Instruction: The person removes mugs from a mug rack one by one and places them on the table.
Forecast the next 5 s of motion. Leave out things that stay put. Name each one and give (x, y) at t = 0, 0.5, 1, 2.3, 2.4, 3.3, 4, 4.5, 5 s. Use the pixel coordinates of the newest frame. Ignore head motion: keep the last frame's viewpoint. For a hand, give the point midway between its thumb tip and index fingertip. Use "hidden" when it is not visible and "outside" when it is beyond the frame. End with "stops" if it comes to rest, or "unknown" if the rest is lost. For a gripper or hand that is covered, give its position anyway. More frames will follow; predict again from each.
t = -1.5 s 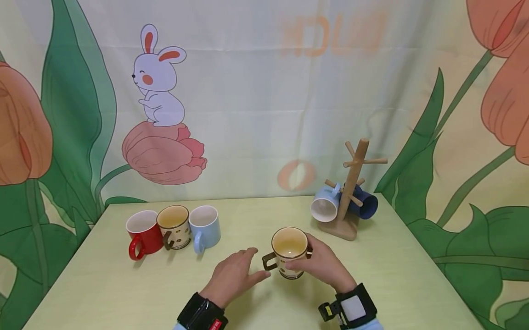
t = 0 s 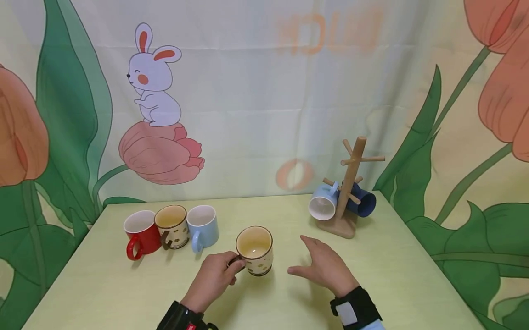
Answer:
cream spotted mug with brown handle: (255, 250) (214, 248) (166, 257) (125, 269) stops
left hand: (242, 254) (205, 253) (166, 259) (129, 275) (128, 275) (141, 254) (197, 249) (217, 251) (226, 253)
right hand: (285, 242) (298, 251) (299, 256) (300, 256) (300, 256) (300, 255) (303, 250) (319, 230) (336, 201)

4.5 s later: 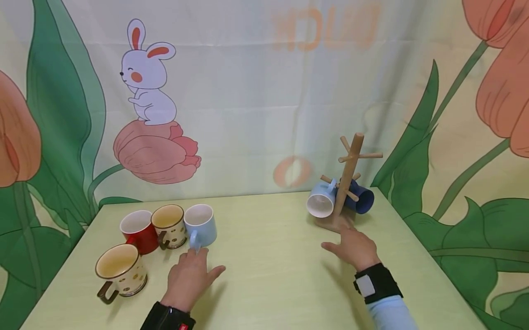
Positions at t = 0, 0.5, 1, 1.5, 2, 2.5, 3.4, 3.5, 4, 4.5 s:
dark blue mug: (360, 198) (360, 198) (357, 189) (354, 189) (347, 190) (343, 188) (357, 191) (357, 191) (347, 186) (331, 185)
left hand: (215, 251) (224, 252) (230, 253) (232, 252) stops
right hand: (318, 228) (334, 198) (332, 194) (333, 191) (336, 191) (338, 185) (314, 188) (314, 187) (317, 192) (320, 191)

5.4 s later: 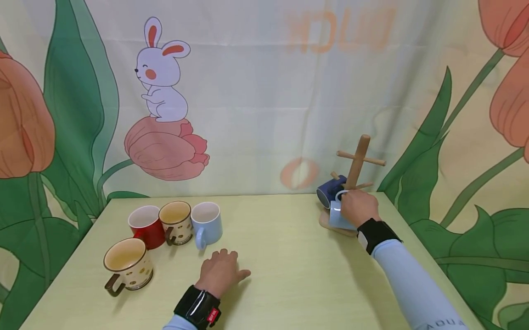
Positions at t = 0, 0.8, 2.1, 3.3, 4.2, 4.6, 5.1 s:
light blue mug: (339, 214) (344, 214) (352, 213) (352, 213) (357, 216) (358, 222) (346, 228)
right hand: (332, 200) (336, 199) (343, 211) (339, 206) (344, 211) (345, 215) (336, 221)

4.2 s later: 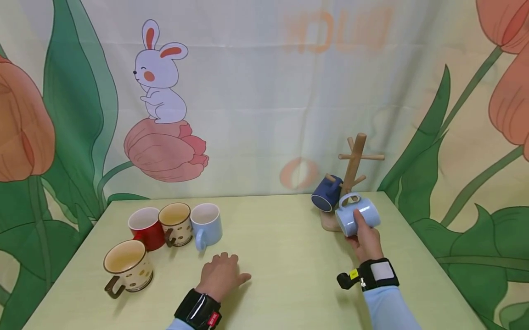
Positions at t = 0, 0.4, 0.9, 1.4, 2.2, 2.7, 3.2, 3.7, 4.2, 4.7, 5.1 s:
light blue mug: (357, 215) (358, 221) (346, 228) (322, 234) (283, 250) (274, 255) (275, 256) (275, 256) (268, 251) (248, 249) (224, 248)
left hand: (239, 258) (240, 260) (239, 261) (244, 257) (254, 256) (263, 261) (262, 261) (260, 260) (253, 256) (237, 255) (216, 255)
right hand: (344, 210) (345, 214) (336, 221) (312, 226) (280, 241) (273, 247) (273, 248) (274, 247) (277, 252) (282, 262) (282, 263)

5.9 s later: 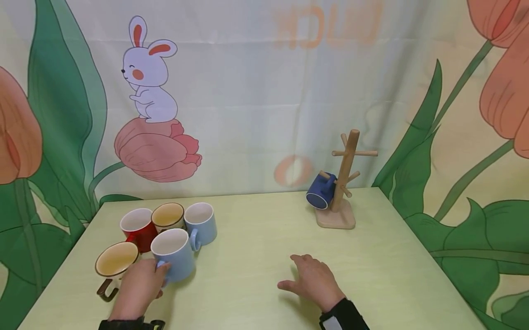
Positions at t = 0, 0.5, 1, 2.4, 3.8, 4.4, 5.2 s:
left hand: (173, 259) (169, 264) (167, 265) (214, 255) (229, 256) (231, 257) (233, 258)
right hand: (277, 261) (277, 261) (277, 261) (287, 253) (327, 189) (328, 191) (332, 186)

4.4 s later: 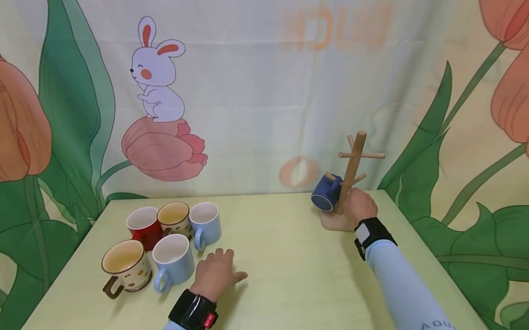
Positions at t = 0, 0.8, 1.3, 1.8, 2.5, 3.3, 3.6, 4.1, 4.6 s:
dark blue mug: (326, 192) (323, 200) (325, 203) (324, 201) (317, 202) (318, 203) (318, 204) (324, 208) (328, 208)
left hand: (236, 257) (237, 258) (237, 259) (239, 260) (238, 261) (240, 263) stops
right hand: (333, 192) (338, 188) (340, 187) (331, 186) (311, 189) (319, 193) (320, 193) (321, 194) (325, 196)

